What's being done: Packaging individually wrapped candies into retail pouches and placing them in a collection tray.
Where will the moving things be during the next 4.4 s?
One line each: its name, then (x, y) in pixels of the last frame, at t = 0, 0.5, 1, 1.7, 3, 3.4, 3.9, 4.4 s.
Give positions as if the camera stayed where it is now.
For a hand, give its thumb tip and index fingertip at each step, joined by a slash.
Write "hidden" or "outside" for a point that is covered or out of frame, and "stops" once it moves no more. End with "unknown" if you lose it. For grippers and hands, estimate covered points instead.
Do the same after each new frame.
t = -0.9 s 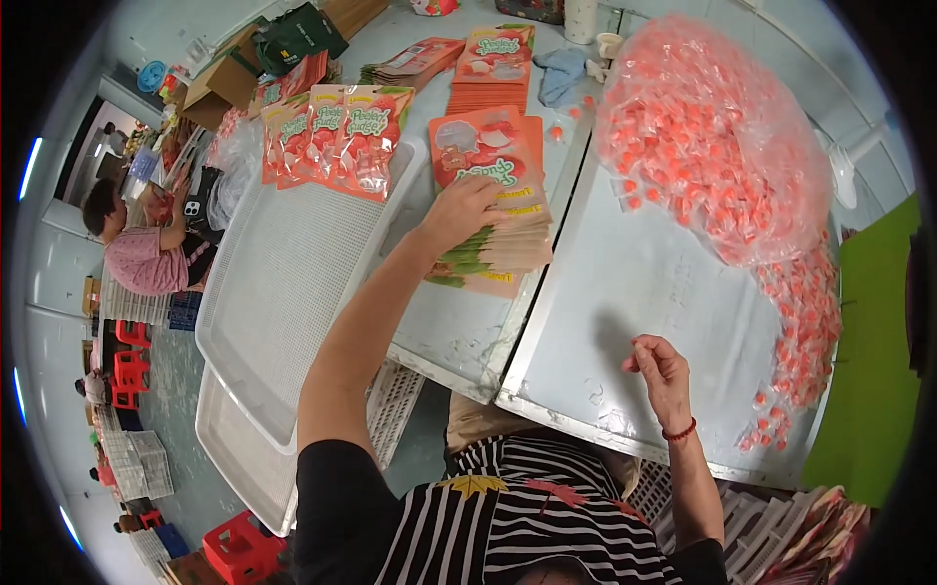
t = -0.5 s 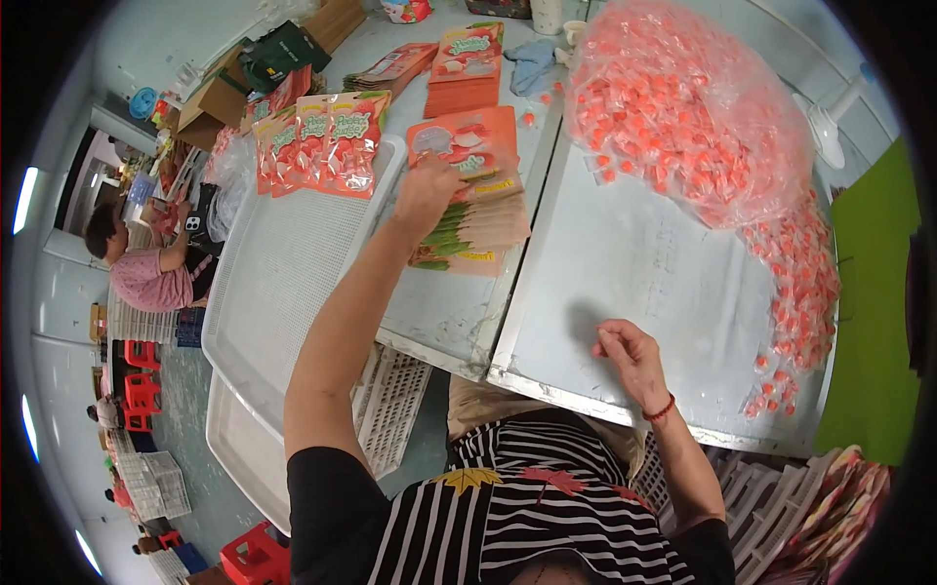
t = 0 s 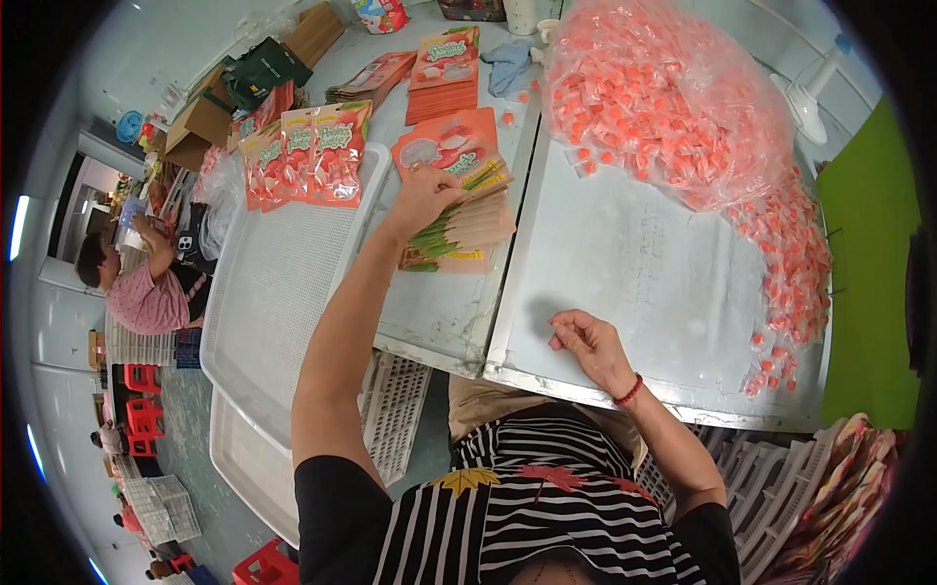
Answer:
orange retail candy pouch: (452, 155) (491, 150) (547, 206) (556, 257) (572, 330) (579, 319) (542, 323) (509, 336)
small bunch of wrapped red candies: hidden hidden hidden hidden hidden (774, 368) (764, 321) (575, 291)
left hand: (467, 196)/(454, 192) (493, 216)/(472, 207) (524, 250)/(520, 239) (591, 296)/(595, 257) (610, 394)/(643, 334) (615, 348)/(641, 309) (563, 332)/(577, 280) (529, 335)/(531, 280)
right hand: (557, 330)/(550, 325) (513, 222)/(515, 222) (570, 266)/(571, 280) (613, 295)/(627, 284) (607, 324)/(612, 280) (653, 342)/(642, 327) (732, 310)/(748, 300) (774, 305)/(757, 293)

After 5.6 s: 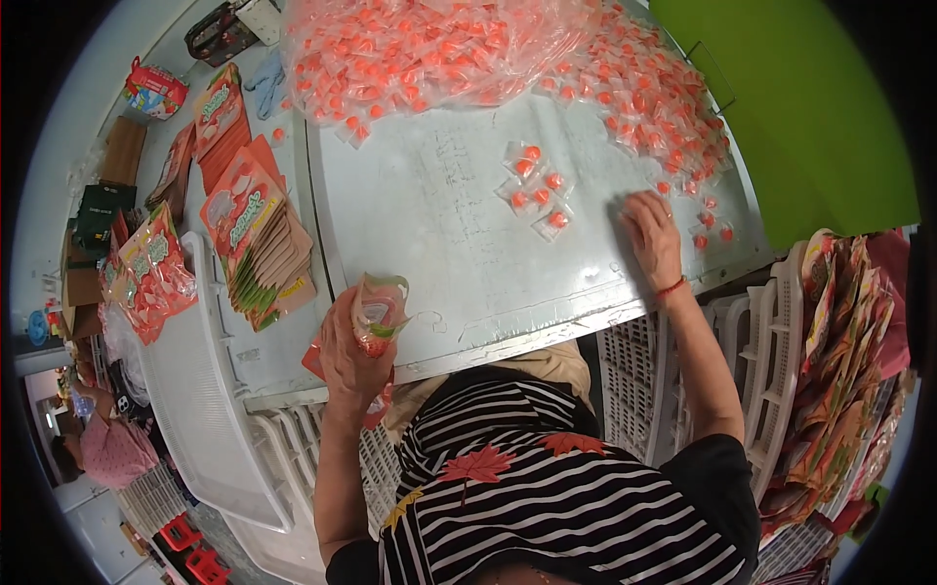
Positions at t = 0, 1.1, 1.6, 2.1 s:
orange retail candy pouch: (365, 342) (328, 331) (331, 325) (334, 325)
small bunch of wrapped red candies: hidden (631, 122) (541, 170) (539, 169)
left hand: (389, 328)/(354, 287) (340, 333)/(286, 299) (345, 322)/(289, 285) (349, 324)/(297, 286)
right hand: (614, 222)/(622, 195) (599, 122)/(619, 102) (625, 140)/(608, 130) (578, 202)/(580, 186)

